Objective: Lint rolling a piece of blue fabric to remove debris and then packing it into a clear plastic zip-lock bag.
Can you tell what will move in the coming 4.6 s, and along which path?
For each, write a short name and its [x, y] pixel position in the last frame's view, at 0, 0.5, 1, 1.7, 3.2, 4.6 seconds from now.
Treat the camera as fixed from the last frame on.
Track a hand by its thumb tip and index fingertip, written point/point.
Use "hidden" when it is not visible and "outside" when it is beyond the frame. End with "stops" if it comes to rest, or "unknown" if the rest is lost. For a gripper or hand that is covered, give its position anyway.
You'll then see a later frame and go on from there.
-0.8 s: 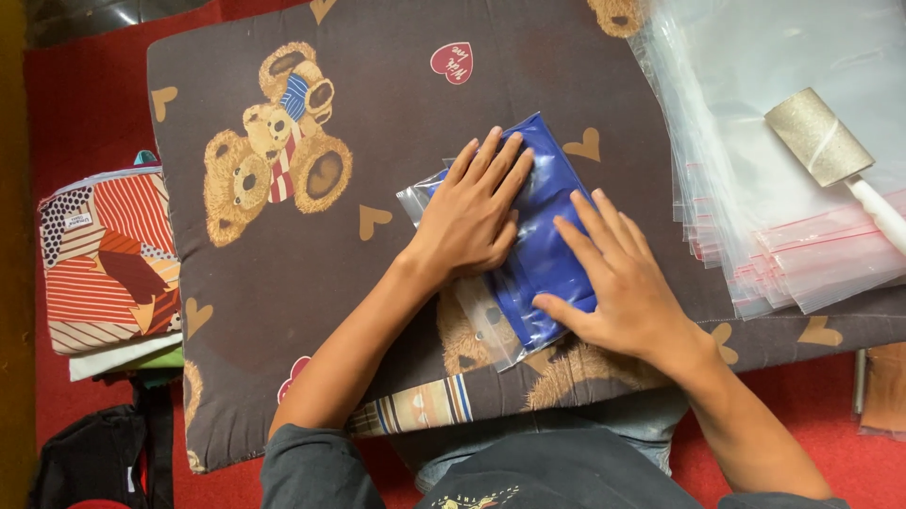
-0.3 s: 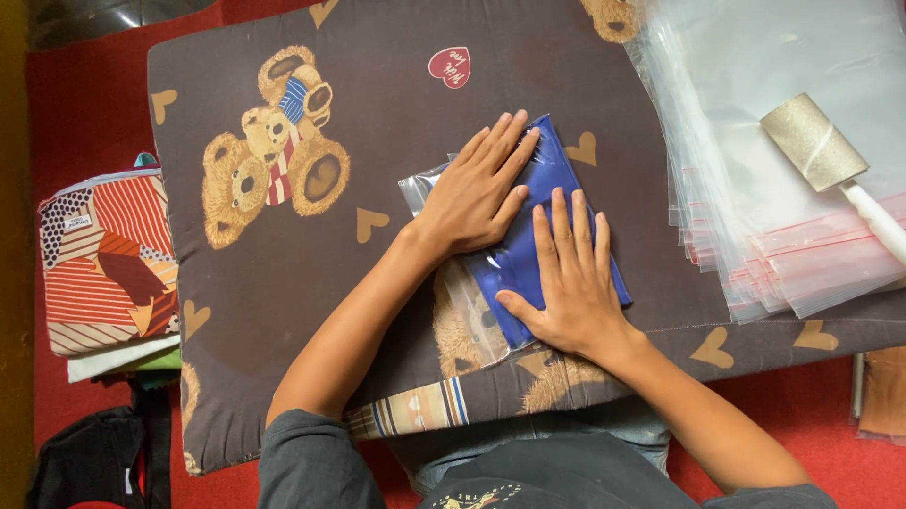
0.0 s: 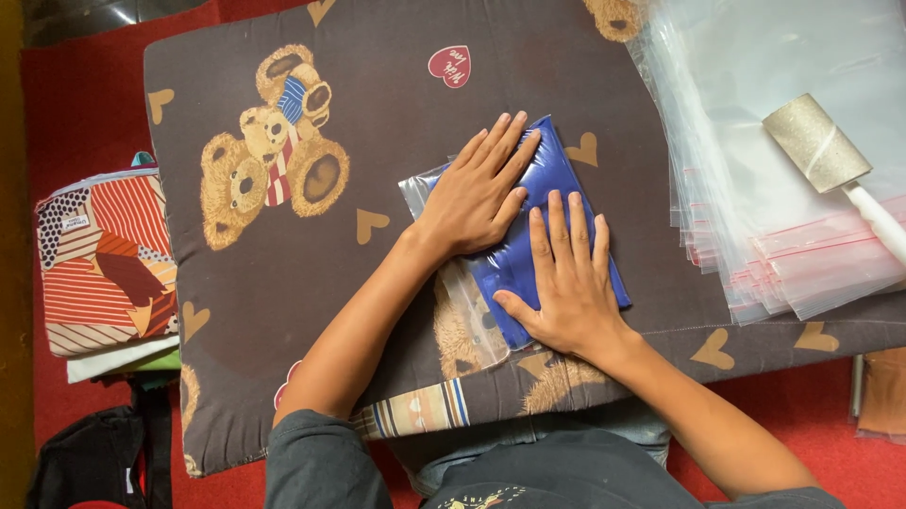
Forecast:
left hand: [525, 191]/[540, 134] [520, 195]/[534, 135] [516, 199]/[527, 136] [517, 191]/[534, 137] [409, 184]/[400, 191] [414, 191]/[404, 200]
right hand: [493, 296]/[532, 212] [494, 293]/[526, 213] [501, 299]/[527, 215] [503, 268]/[535, 192] [458, 240]/[461, 164] [458, 242]/[461, 166]

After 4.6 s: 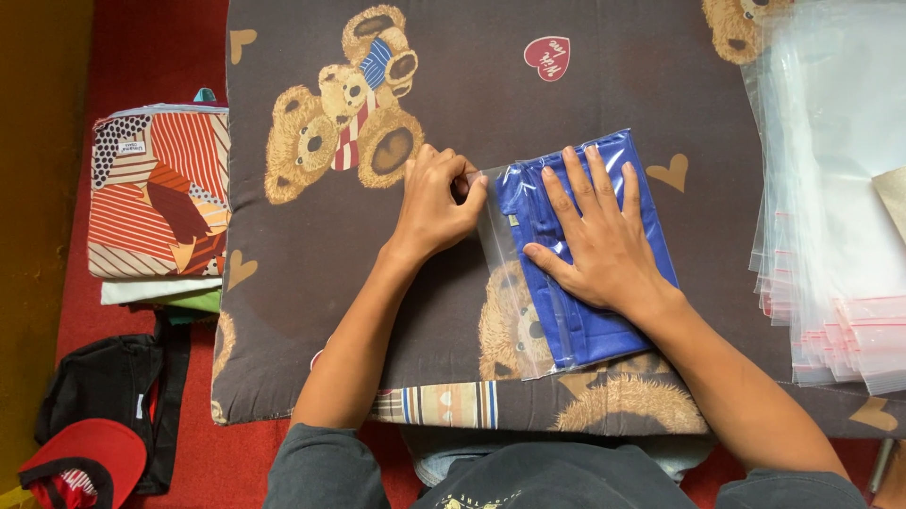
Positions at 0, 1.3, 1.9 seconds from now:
right hand: [524, 248]/[543, 171] [523, 248]/[542, 171] [525, 254]/[576, 247]

